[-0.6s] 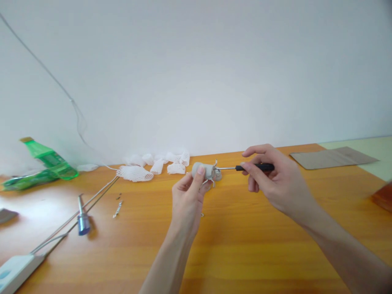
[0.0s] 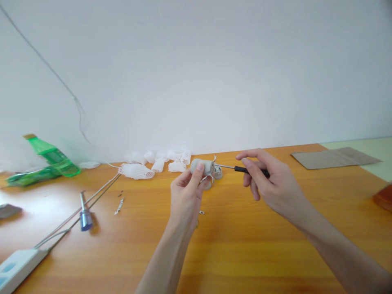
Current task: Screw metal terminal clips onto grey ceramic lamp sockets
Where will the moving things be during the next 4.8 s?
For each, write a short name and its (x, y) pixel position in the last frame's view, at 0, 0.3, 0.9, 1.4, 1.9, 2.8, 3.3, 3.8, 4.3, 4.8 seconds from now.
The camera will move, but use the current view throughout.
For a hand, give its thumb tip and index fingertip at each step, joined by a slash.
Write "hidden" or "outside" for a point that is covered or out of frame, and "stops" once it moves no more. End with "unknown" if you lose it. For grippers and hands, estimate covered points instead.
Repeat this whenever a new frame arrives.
right hand: (243, 164)/(237, 160) (244, 165)/(245, 155) (242, 167)/(239, 162) (243, 165)/(238, 157) (243, 164)/(239, 160) (240, 171)/(236, 164) (241, 168)/(239, 163) (240, 169)/(233, 162) (244, 164)/(242, 157) (242, 166)/(240, 158)

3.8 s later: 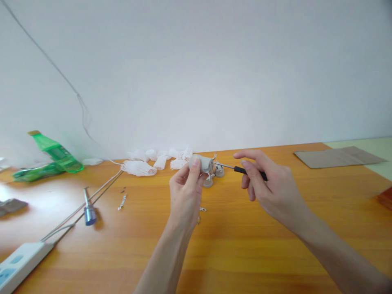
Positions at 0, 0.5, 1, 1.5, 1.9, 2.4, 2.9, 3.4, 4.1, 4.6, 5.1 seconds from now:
right hand: (243, 167)/(235, 160) (246, 162)/(245, 155) (245, 164)/(242, 156) (241, 169)/(234, 162) (244, 172)/(234, 156) (237, 176)/(225, 161) (235, 176)/(228, 158) (238, 172)/(229, 162) (239, 175)/(230, 163) (233, 169)/(231, 169) (231, 171)/(227, 172)

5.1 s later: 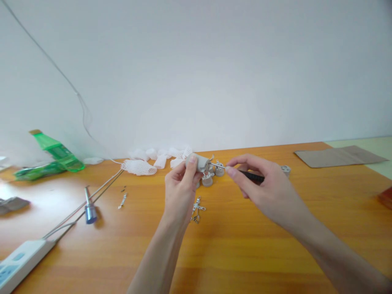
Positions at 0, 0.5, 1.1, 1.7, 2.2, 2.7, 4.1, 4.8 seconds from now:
black-handled screwdriver: (239, 173) (236, 177) (242, 173) (253, 169) (296, 155) (270, 160) (269, 165) (294, 165)
grey ceramic lamp socket: (198, 163) (202, 166) (207, 165) (218, 172) (233, 178) (225, 176) (221, 177) (221, 177)
grey ceramic lamp socket: (285, 171) (285, 171) (285, 171) (285, 171) (285, 171) hidden hidden (289, 182)
left hand: (199, 158)/(204, 164) (203, 163)/(208, 166) (207, 174)/(201, 157) (212, 162)/(220, 166) (247, 183)/(232, 171) (230, 183)/(228, 172) (258, 198)/(256, 195) (272, 193)/(269, 181)
right hand: (230, 170)/(226, 171) (227, 172)/(217, 172) (238, 171)/(231, 173) (249, 171)/(242, 168) (281, 157)/(284, 159) (264, 165)/(266, 168) (269, 175)/(269, 172) (289, 183)/(295, 179)

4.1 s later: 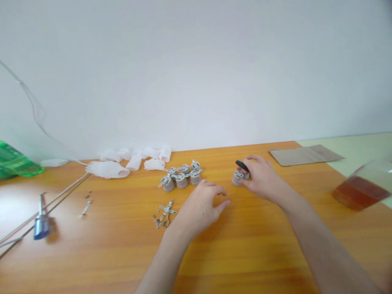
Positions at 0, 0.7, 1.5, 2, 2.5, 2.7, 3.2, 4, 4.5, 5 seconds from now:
black-handled screwdriver: (243, 167) (265, 167) (222, 186) (225, 186) (216, 185) (210, 186) (216, 177) (170, 218) (168, 220) (180, 203)
grey ceramic lamp socket: hidden (261, 184) (193, 192) (163, 175) (165, 179) (171, 187) (180, 207) (168, 214) stops
left hand: (228, 202)/(227, 198) (240, 197)/(239, 184) (202, 198)/(209, 165) (167, 168)/(178, 163) (170, 167)/(181, 166) (180, 176)/(186, 169) (193, 212)/(194, 192) (148, 218)/(158, 216) (148, 219)/(159, 216) (163, 220)/(172, 211)
right hand: (242, 177)/(242, 174) (260, 184)/(265, 180) (208, 183)/(202, 185) (217, 163)/(220, 182) (213, 166)/(214, 182) (210, 174)/(210, 183) (213, 175)/(219, 174) (180, 220)/(170, 218) (179, 220)/(169, 218) (191, 203)/(185, 196)

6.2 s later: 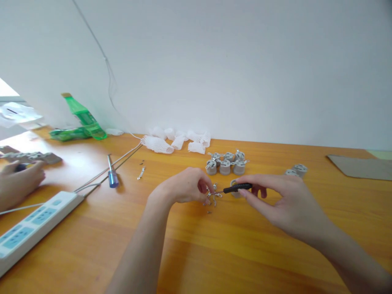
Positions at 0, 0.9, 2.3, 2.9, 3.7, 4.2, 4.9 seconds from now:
black-handled screwdriver: (232, 189) (256, 177) (269, 163) (276, 159) (268, 169) (274, 169) (277, 170)
grey ceramic lamp socket: (236, 189) (241, 185) (242, 176) (245, 185) (248, 183) (254, 185) (249, 189)
left hand: (207, 201)/(215, 196) (242, 195)/(240, 185) (239, 186)/(238, 179) (244, 195)/(236, 189) (241, 192)/(249, 178) (246, 196)/(243, 186) (245, 200)/(241, 189)
right hand: (246, 191)/(235, 185) (267, 179)/(255, 174) (289, 165)/(278, 159) (296, 161)/(287, 152) (283, 171)/(271, 165) (290, 169)/(278, 163) (292, 168)/(282, 163)

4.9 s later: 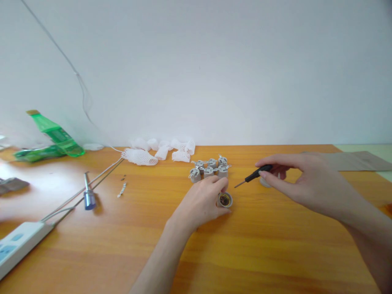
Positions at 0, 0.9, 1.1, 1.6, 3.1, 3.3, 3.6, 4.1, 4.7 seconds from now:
black-handled screwdriver: (252, 176) (248, 183) (249, 181) (252, 179) (238, 199) (217, 197) (210, 196) (223, 194) (227, 191)
grey ceramic lamp socket: (225, 200) (223, 196) (223, 197) (224, 197) (181, 195) (180, 197) (181, 197) (184, 200) (198, 207)
metal terminal clip: hidden hidden hidden hidden hidden hidden hidden (208, 199) (199, 208)
left hand: (228, 208)/(223, 198) (227, 207)/(223, 198) (227, 208)/(225, 201) (230, 210)/(226, 205) (177, 188)/(180, 193) (175, 188)/(178, 194) (177, 187)/(180, 194) (179, 189)/(182, 196) (193, 193)/(198, 201)
right hand: (264, 174)/(256, 169) (259, 181)/(249, 179) (261, 178)/(251, 176) (263, 176)/(255, 173) (224, 180)/(227, 190) (203, 206)/(212, 208) (205, 206)/(206, 209) (216, 195)/(214, 197) (206, 200)/(206, 201)

